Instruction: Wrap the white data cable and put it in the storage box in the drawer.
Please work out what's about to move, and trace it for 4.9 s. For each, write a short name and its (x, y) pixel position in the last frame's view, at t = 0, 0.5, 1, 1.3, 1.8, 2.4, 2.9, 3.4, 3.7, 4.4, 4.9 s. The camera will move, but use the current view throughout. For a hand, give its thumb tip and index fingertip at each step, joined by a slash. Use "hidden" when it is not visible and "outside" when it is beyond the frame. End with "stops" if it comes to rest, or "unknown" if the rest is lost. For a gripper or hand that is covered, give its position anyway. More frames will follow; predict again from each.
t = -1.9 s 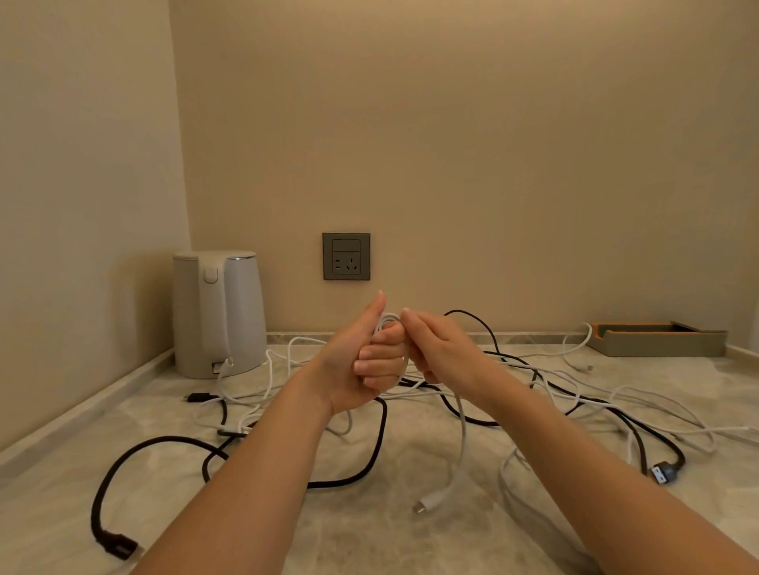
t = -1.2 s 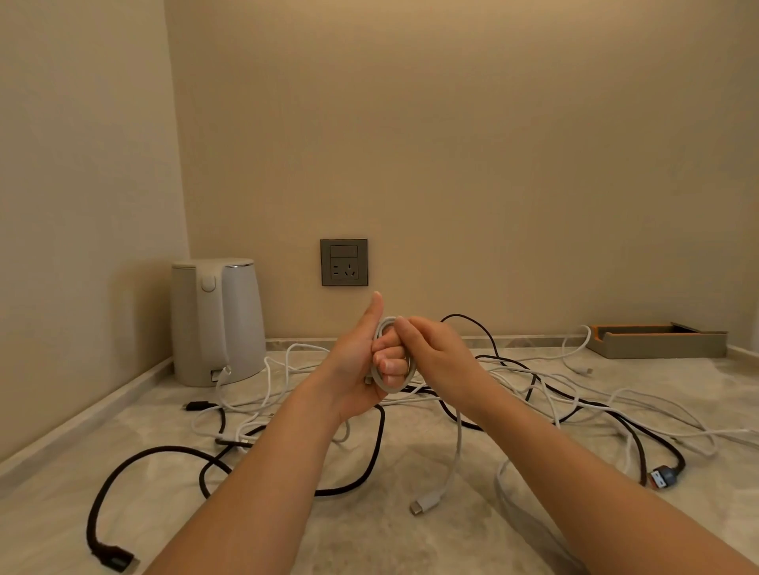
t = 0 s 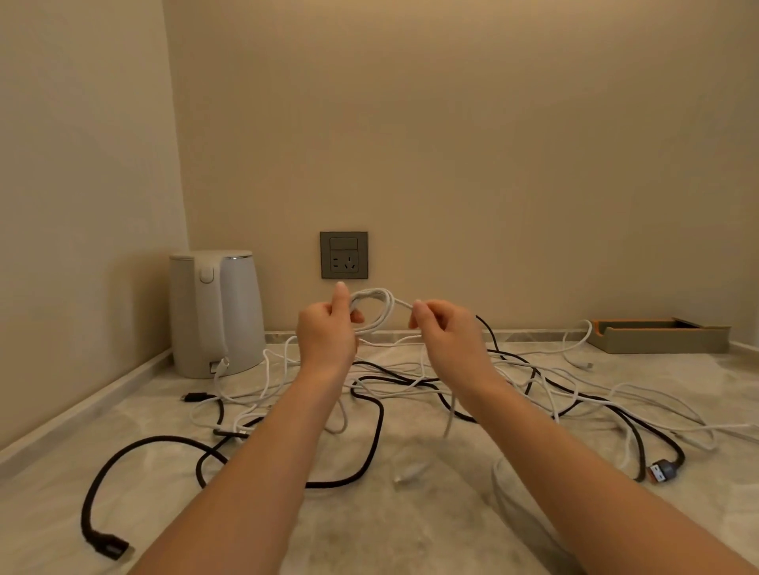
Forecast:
white data cable: (372, 309) (336, 301) (340, 317) (364, 327) (416, 347) (360, 327) (407, 351) (388, 302) (388, 309) (399, 313) (405, 315)
left hand: (337, 278)/(362, 315) (322, 296)/(333, 313) (310, 302)/(326, 326) (343, 297)/(344, 342) (409, 311)/(405, 354) (330, 300)/(338, 339) (400, 325)/(380, 351) (385, 298)/(389, 319) (386, 310)/(388, 332) (368, 300)/(417, 321) (375, 291)/(401, 308)
right hand: (414, 299)/(407, 330) (394, 337)/(396, 360) (371, 370)/(377, 392) (377, 325)/(393, 346) (408, 305)/(404, 341) (354, 345)/(376, 363) (400, 319)/(422, 342) (397, 309)/(378, 311) (392, 305)/(387, 318) (391, 307)/(407, 299) (389, 311)/(407, 319)

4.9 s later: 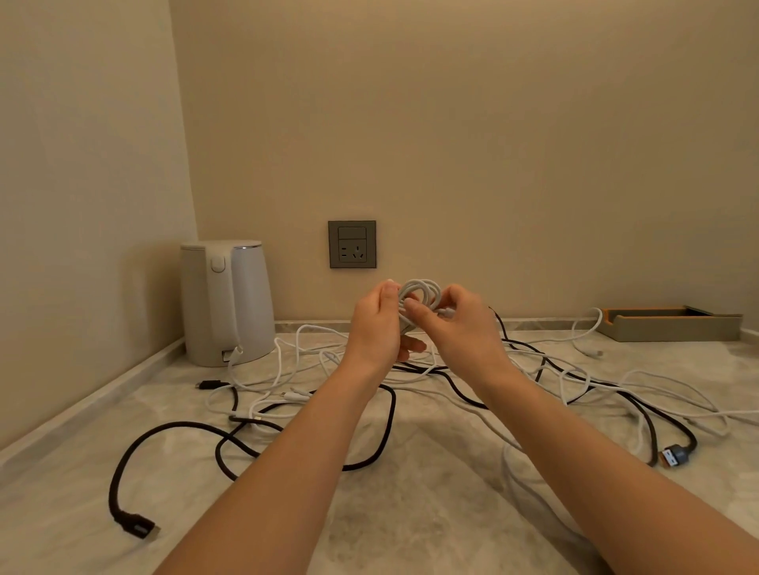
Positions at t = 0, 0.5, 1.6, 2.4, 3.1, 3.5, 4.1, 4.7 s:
white data cable: (417, 302) (400, 309) (411, 321) (407, 317) (479, 352) outside hidden outside
left hand: (388, 279)/(414, 296) (378, 289)/(407, 308) (393, 287)/(424, 317) (382, 294)/(419, 312) (446, 321)/(460, 340) (652, 534)/(655, 547) outside outside
right hand: (402, 298)/(420, 306) (424, 292)/(409, 305) (406, 308)/(408, 318) (403, 302)/(412, 274) (461, 331)/(455, 311) (686, 561)/(638, 486) outside outside

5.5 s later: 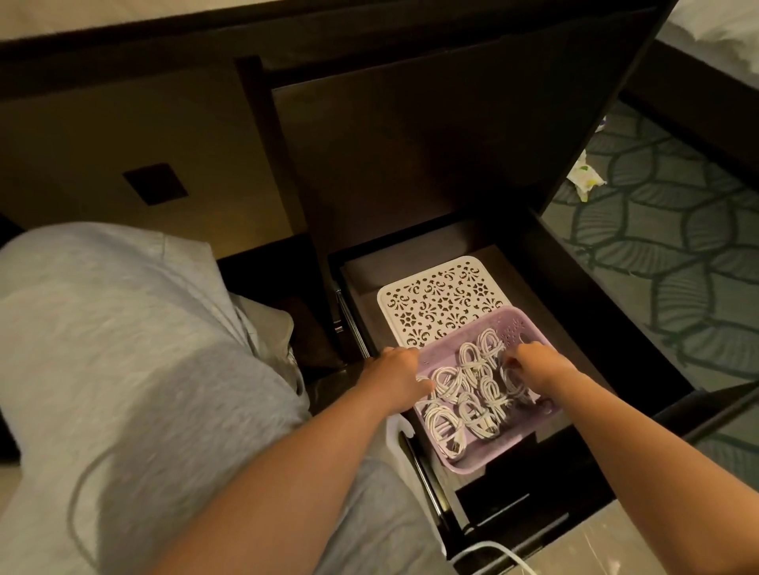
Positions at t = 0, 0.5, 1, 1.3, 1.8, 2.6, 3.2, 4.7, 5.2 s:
left hand: (435, 377)/(421, 361) (440, 339)/(426, 323) (217, 99)/(238, 94) outside outside outside outside outside outside
right hand: (515, 370)/(501, 360) (465, 322)/(463, 326) (267, 50)/(258, 64) outside outside outside outside outside outside

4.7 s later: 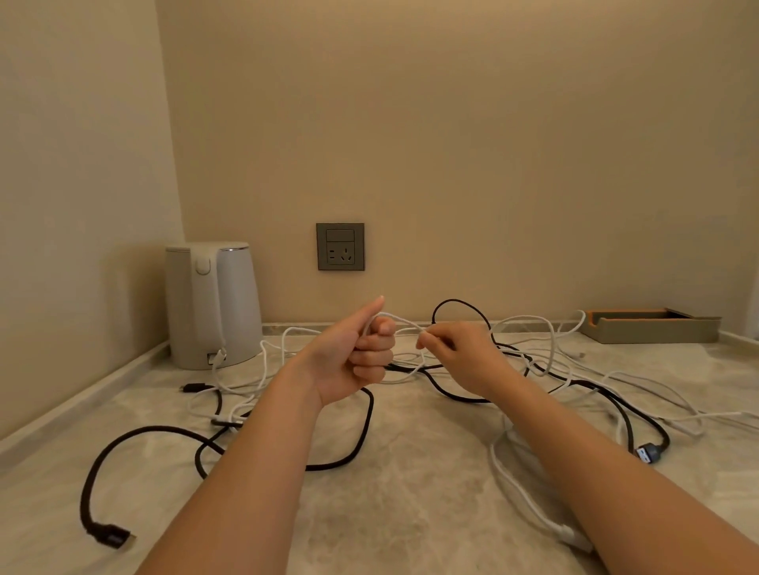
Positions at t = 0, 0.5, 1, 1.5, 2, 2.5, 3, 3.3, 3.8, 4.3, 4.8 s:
white data cable: (401, 320) (351, 351) (364, 328) (378, 319) (349, 360) (371, 348) (399, 346) (382, 327) (330, 337) (397, 354) (398, 341)
left hand: (387, 298)/(385, 330) (315, 284)/(334, 299) (367, 291)/(378, 333) (394, 288)/(392, 321) (305, 299)/(317, 311) (366, 298)/(395, 330) (390, 286)/(417, 343) (382, 286)/(400, 320) (299, 295)/(329, 306) (393, 302)/(420, 344) (391, 287)/(418, 318)
right hand: (419, 330)/(418, 349) (356, 368)/(372, 378) (365, 307)/(380, 320) (396, 323)/(402, 361) (358, 375)/(382, 382) (367, 321)/(385, 348) (399, 303)/(408, 324) (400, 325)/(399, 356) (359, 365)/(380, 382) (387, 310)/(403, 317) (403, 336)/(404, 372)

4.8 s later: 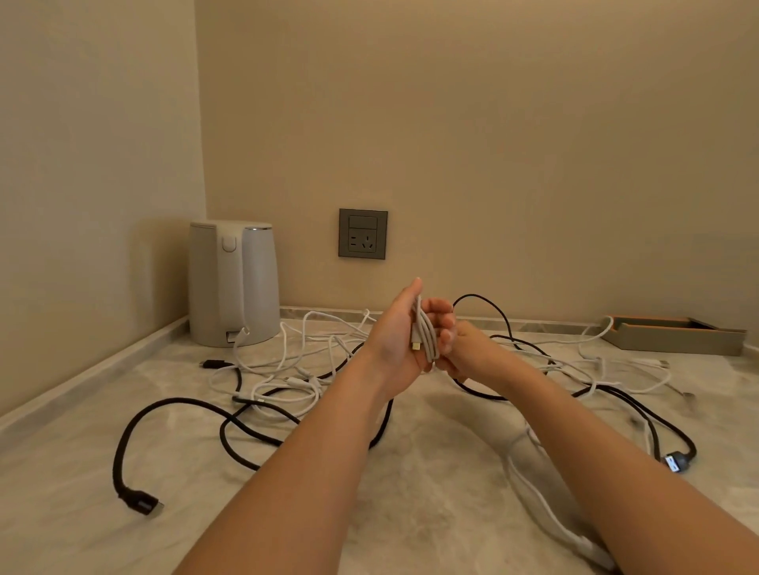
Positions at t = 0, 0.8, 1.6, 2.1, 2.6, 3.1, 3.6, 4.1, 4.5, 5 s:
white data cable: (425, 332) (381, 329) (413, 360) (421, 328) (390, 308) (363, 320) (361, 336) (411, 317) (422, 333) (420, 324)
left hand: (421, 277)/(450, 310) (370, 281)/(396, 304) (427, 289)/(438, 360) (439, 299)/(430, 339) (396, 286)/(404, 315) (334, 280)/(362, 290) (356, 296)/(361, 304) (414, 288)/(403, 329) (407, 274)/(407, 322) (396, 274)/(421, 307)
right hand: (427, 328)/(428, 364) (389, 339)/(419, 359) (414, 319)/(426, 325) (428, 296)/(445, 345) (409, 318)/(431, 369) (413, 355)/(412, 374) (417, 343)/(435, 362) (415, 298)/(422, 338) (415, 293)/(432, 328) (426, 284)/(429, 322)

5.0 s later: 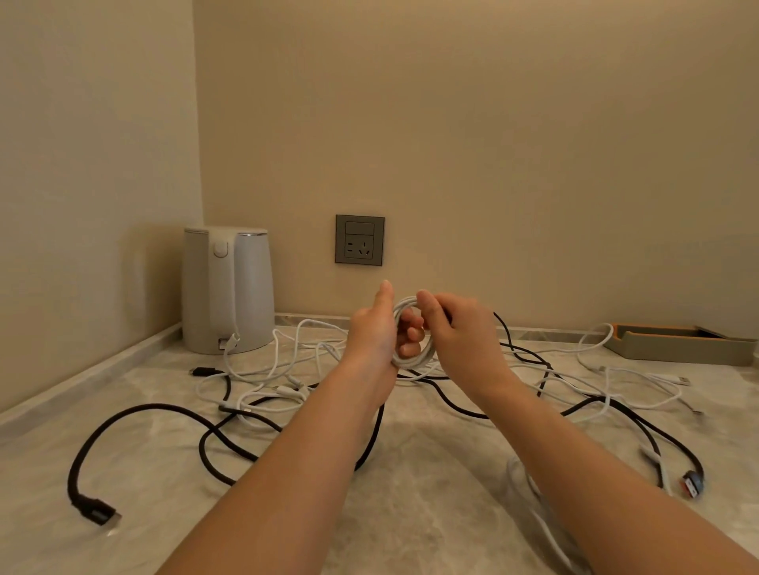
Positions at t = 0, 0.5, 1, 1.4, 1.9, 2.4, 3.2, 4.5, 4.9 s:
white data cable: (413, 332) (397, 316) (350, 309) (409, 345) (398, 315) (374, 330) (430, 343) (393, 310) (403, 319)
left hand: (388, 280)/(413, 314) (353, 281)/(384, 320) (312, 293)/(338, 311) (391, 303)/(392, 346) (383, 288)/(393, 318) (347, 288)/(350, 333) (423, 318)/(422, 359) (392, 295)/(409, 321) (382, 285)/(420, 333)
right hand: (418, 291)/(422, 329) (424, 286)/(415, 324) (365, 350)/(388, 370) (395, 321)/(433, 335) (398, 316)/(401, 354) (367, 328)/(392, 341) (427, 312)/(421, 349) (414, 296)/(409, 306) (407, 293)/(409, 310)

